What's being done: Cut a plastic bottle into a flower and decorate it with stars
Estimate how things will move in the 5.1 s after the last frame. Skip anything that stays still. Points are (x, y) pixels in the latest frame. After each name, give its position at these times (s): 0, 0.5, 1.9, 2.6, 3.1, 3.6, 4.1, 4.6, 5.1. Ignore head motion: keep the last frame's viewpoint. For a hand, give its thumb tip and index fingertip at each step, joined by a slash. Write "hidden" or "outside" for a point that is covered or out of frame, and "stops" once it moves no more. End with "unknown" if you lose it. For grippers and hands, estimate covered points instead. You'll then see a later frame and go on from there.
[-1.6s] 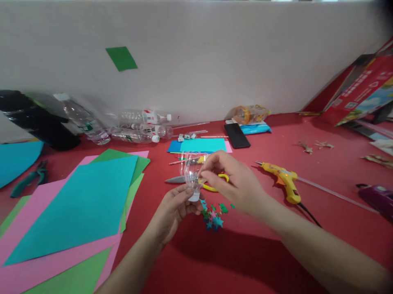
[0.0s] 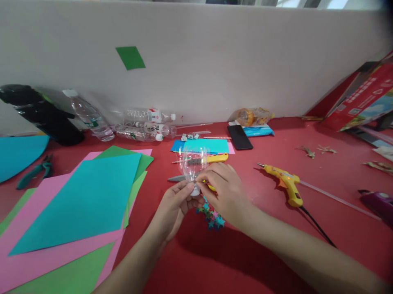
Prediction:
left hand: (195, 184)/(200, 188) (196, 185)/(199, 186) (201, 187)/(202, 188) (199, 185)/(201, 186) (199, 185)/(200, 188) (197, 185)/(201, 187) (197, 187)/(202, 187) (196, 187)/(201, 187) (199, 187)/(200, 180)
right hand: (200, 182)/(198, 186) (200, 181)/(200, 186) (219, 163)/(210, 156) (212, 176)/(211, 177) (203, 183)/(201, 185) (202, 182)/(200, 189) (200, 185)/(200, 192) stops

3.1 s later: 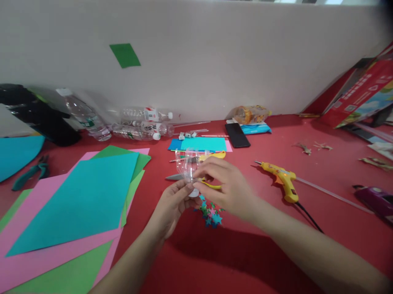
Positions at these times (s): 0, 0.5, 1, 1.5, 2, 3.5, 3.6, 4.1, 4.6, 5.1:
left hand: (195, 183)/(197, 186) (193, 184)/(197, 186) (194, 185)/(198, 185) (192, 185)/(198, 185) (195, 185)/(196, 178) (195, 184)/(201, 189) (195, 184)/(200, 190) (194, 183)/(200, 188) stops
right hand: (199, 182)/(197, 183) (198, 180)/(197, 187) (196, 183)/(196, 190) (195, 184)/(195, 190) (195, 185)/(196, 189) (205, 177)/(200, 171) (204, 178)/(198, 172) (204, 176)/(199, 180) (198, 180)/(196, 186) (198, 180)/(197, 187)

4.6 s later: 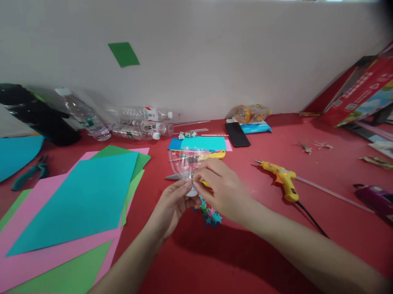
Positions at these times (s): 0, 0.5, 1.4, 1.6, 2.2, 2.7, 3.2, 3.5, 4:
right hand: (198, 180)/(196, 185) (197, 179)/(196, 187) (196, 184)/(194, 189) (201, 180)/(197, 183) (213, 161)/(206, 154) (213, 162)/(204, 154) (209, 168)/(210, 172) (202, 176)/(199, 176) (199, 180)/(194, 184)

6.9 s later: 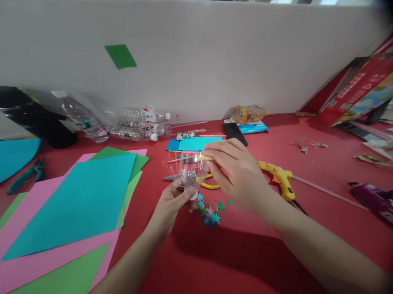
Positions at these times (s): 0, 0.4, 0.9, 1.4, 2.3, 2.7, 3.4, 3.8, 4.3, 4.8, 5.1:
clear plastic bottle top cut into strips: (190, 174) (190, 173) (191, 175) (190, 175) (189, 174) (190, 176) (195, 179) (196, 180) (195, 178) (189, 174) (189, 174)
left hand: (195, 187)/(195, 184) (194, 185)/(193, 184) (196, 188)/(195, 186) (194, 184)/(194, 188) (193, 184)/(191, 188) (192, 184)/(195, 189) (196, 189)/(200, 192) (197, 190)/(202, 192) (195, 186)/(199, 192) (190, 182)/(196, 187) (193, 183)/(195, 188)
right hand: (212, 162)/(201, 158) (209, 164)/(196, 152) (206, 164)/(199, 161) (213, 162)/(206, 168) (210, 165)/(208, 171) (208, 157)/(210, 165) (211, 166)/(201, 168) (212, 165)/(202, 170) (211, 167)/(199, 151) (199, 176)/(197, 181) (202, 169)/(201, 177)

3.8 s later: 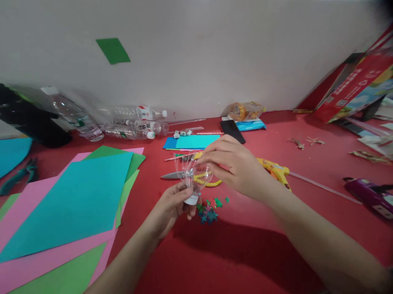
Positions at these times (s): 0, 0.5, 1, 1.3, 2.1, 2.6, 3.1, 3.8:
clear plastic bottle top cut into strips: (193, 178) (191, 176) (185, 172) (186, 172) (183, 172) stops
left hand: (194, 188)/(199, 190) (192, 184)/(196, 190) (187, 180)/(193, 185) (189, 181)/(192, 186) (187, 182)/(190, 185) (187, 184)/(192, 187) (187, 184)/(190, 186) (190, 184)/(191, 180)
right hand: (208, 163)/(199, 168) (207, 165)/(195, 148) (195, 174)/(194, 179) (198, 167)/(198, 175) (193, 181)/(190, 187) (194, 181)/(190, 188) (192, 181)/(191, 187) (206, 170)/(195, 169)

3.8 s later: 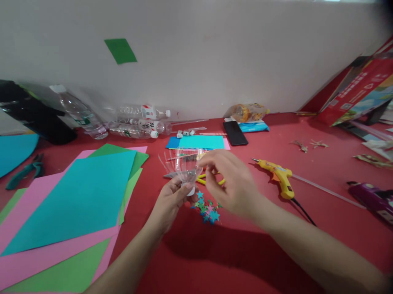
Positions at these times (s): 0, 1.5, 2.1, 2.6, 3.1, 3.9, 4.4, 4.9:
left hand: (194, 183)/(194, 180) (197, 185)/(199, 188) (193, 181)/(196, 184) (190, 180)/(193, 184) (191, 180)/(195, 188) (193, 183)/(195, 184) stops
right hand: (210, 169)/(200, 168) (204, 169)/(202, 172) (197, 177)/(192, 180) (195, 181)/(189, 185) (193, 183)/(188, 181) (201, 178)/(191, 173) (213, 158)/(200, 154) (211, 161)/(200, 153)

